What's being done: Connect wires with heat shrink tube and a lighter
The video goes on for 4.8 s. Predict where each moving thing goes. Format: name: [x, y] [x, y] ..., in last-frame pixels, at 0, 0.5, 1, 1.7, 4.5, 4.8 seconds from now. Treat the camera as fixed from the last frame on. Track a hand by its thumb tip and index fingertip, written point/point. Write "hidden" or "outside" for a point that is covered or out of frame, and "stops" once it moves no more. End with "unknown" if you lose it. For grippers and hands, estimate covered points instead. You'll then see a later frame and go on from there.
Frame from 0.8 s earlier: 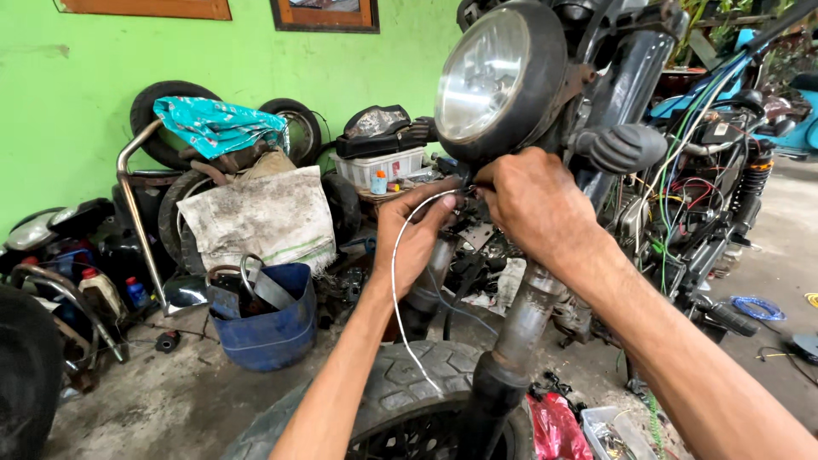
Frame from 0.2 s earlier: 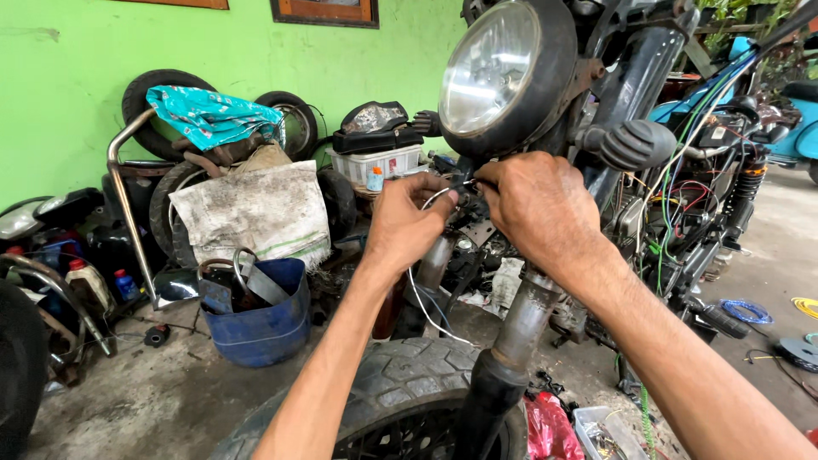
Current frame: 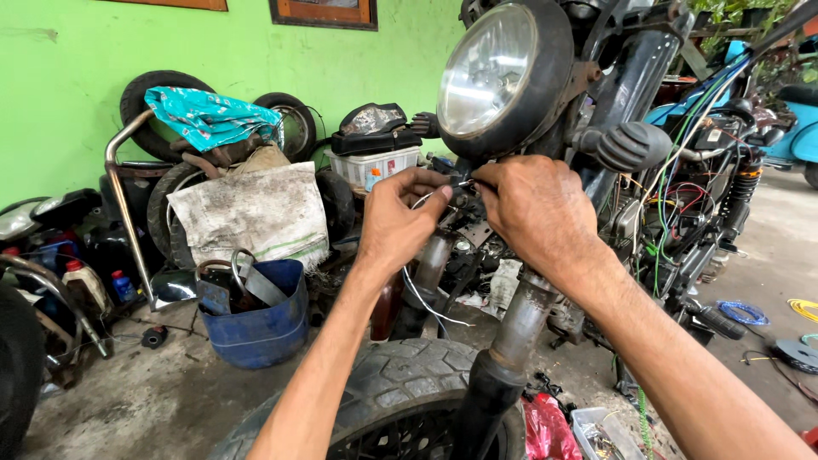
white wire: [408, 276] [410, 288] [418, 284] [421, 280] [430, 212] [432, 211]
green lighter: hidden hidden hidden hidden [516, 442] [495, 236]
left hand: [449, 194]/[449, 182] [455, 193]/[462, 181] [458, 190]/[462, 181] [458, 188]/[462, 179] [461, 204]/[462, 199] [463, 202]/[464, 194]
right hand: [484, 188]/[478, 189] [481, 193]/[484, 186] [479, 188]/[481, 190] [500, 180]/[499, 190] [484, 399]/[490, 376] [530, 210]/[482, 237]

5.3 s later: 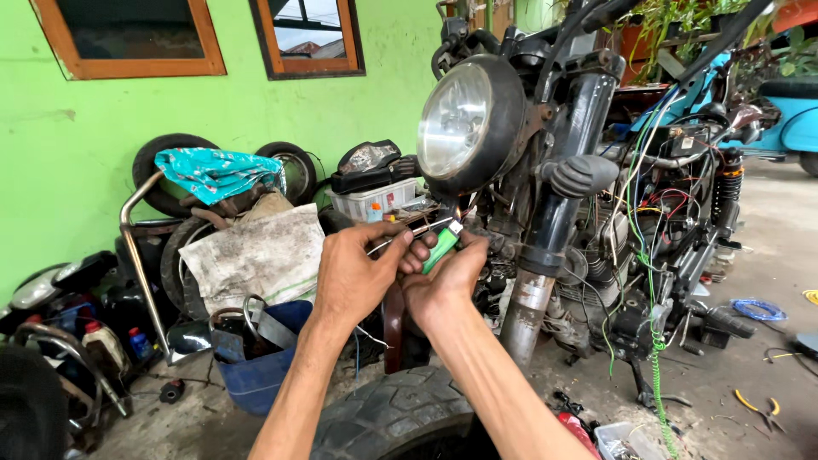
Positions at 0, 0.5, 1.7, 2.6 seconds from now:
white wire: [381, 245] [384, 242] [397, 238] [402, 257]
left hand: [406, 234]/[409, 228] [408, 232]/[412, 229] [416, 233]/[416, 229] [430, 244]/[428, 245]
right hand: [463, 227]/[432, 243] [467, 226]/[436, 234] [470, 233]/[431, 248] [460, 234]/[432, 223]

